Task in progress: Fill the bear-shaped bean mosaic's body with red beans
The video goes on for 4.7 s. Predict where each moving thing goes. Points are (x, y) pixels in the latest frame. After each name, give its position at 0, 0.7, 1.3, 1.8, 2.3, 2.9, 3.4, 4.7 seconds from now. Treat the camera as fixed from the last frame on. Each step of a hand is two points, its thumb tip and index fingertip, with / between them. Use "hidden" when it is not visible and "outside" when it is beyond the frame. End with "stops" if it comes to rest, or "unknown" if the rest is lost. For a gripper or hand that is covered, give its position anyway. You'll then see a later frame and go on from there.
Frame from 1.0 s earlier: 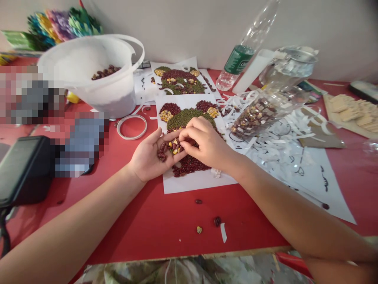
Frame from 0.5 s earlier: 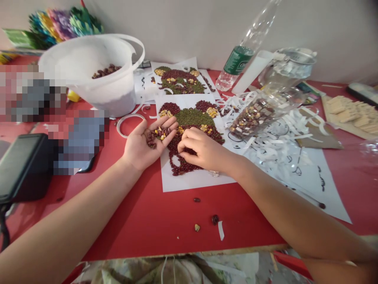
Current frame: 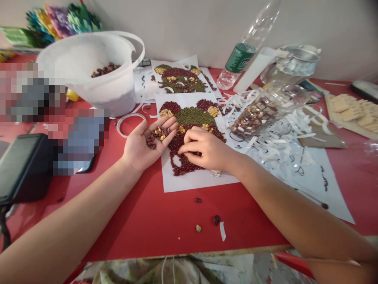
handful of mixed red and yellow beans: (157, 136) (161, 138) (169, 148) (166, 151) (170, 154) (152, 135) (153, 135) (172, 160)
left hand: (147, 120)/(165, 117) (151, 120)/(169, 119) (160, 128)/(182, 127) (161, 129)/(181, 129) (167, 133)/(188, 130) (143, 116)/(159, 114) (144, 117)/(162, 115) (173, 134)/(197, 140)
right hand: (184, 150)/(180, 156) (190, 151)/(179, 155) (190, 145)/(178, 141) (181, 154)/(167, 150) (178, 143)/(178, 147) (181, 152)/(181, 157) (184, 154)/(181, 159) (179, 149)/(178, 153)

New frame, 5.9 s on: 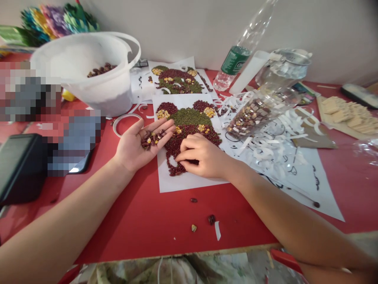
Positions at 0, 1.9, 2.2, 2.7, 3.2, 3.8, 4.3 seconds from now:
clear cut plastic bottle of mixed beans: (261, 113) (261, 113) (257, 114) (213, 124) (203, 142) (203, 145) (219, 142)
handful of mixed red and yellow beans: (152, 139) (147, 138) (147, 136) (157, 110) (170, 116) (184, 138) hidden
left hand: (144, 119)/(161, 119) (141, 122)/(154, 117) (140, 121)/(153, 114) (145, 91)/(155, 76) (153, 88)/(178, 88) (148, 88)/(195, 84) (219, 96)/(263, 50)

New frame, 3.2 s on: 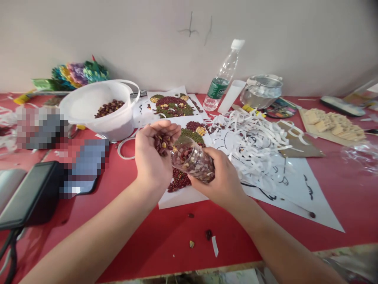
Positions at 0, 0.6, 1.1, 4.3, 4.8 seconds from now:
clear cut plastic bottle of mixed beans: (194, 161) (194, 164) (207, 161) (241, 131) (241, 134)
handful of mixed red and yellow beans: (164, 144) (179, 158) hidden hidden hidden
left hand: (150, 124)/(167, 125) (146, 126)/(177, 125) (195, 132)/(214, 109) (123, 63)/(135, 63) (163, 157)/(159, 163)
right hand: (193, 172)/(199, 151) (193, 173)/(198, 153) (197, 172)/(202, 152) (227, 137)/(252, 120) (196, 173)/(202, 155)

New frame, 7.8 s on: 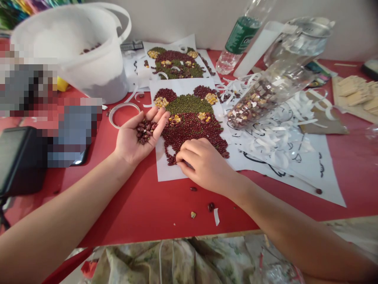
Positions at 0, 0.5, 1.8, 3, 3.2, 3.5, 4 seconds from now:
right hand: (179, 159)/(180, 165) (175, 159)/(176, 164) (175, 150)/(173, 155) (177, 163)/(171, 155) (178, 161)/(171, 155) (177, 162)/(175, 162) (176, 163)/(171, 162)

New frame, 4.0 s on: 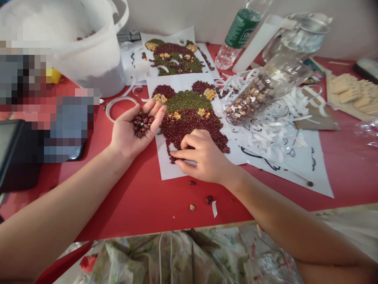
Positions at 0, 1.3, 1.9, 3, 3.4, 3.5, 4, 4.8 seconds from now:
handful of dark red beans: (142, 124) (143, 127) (158, 144) (167, 150) (145, 129) (142, 127) (145, 129) (151, 134)
left hand: (140, 108)/(147, 96) (142, 110)/(150, 99) (156, 125)/(168, 112) (166, 133)/(180, 128) (145, 111)/(159, 103) (141, 110)/(154, 101) (142, 112)/(153, 103) (149, 116)/(160, 109)
right hand: (176, 158)/(170, 157) (174, 159)/(167, 153) (213, 136)/(218, 158) (184, 142)/(181, 146) (187, 134)/(186, 140) (182, 140)/(180, 146) (178, 149)/(174, 152) (192, 142)/(179, 140)

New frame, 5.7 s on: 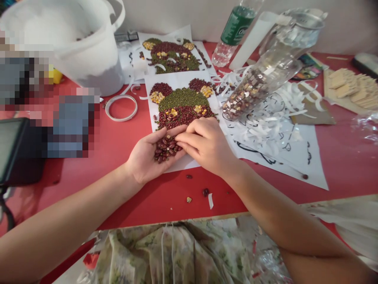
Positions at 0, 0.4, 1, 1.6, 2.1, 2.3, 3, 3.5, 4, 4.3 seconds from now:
handful of dark red beans: (166, 148) (166, 148) (145, 127) (145, 127) (145, 128) (148, 131) (168, 150) (169, 153) (143, 126) (145, 128)
left hand: (166, 130)/(182, 126) (165, 131)/(182, 122) (142, 110)/(155, 102) (142, 111)/(155, 101) (142, 111)/(155, 103) (146, 114)/(158, 105) (167, 130)/(184, 125) (172, 135)/(187, 132) (138, 109)/(152, 100) (141, 109)/(155, 102)
right hand: (179, 138)/(178, 145) (181, 137)/(178, 143) (177, 141)/(174, 145) (180, 142)/(173, 144) (180, 146)/(171, 147) (182, 145)/(171, 146) (183, 138)/(178, 142) (182, 142)/(182, 147) (177, 139)/(176, 143) (172, 142)/(171, 147)

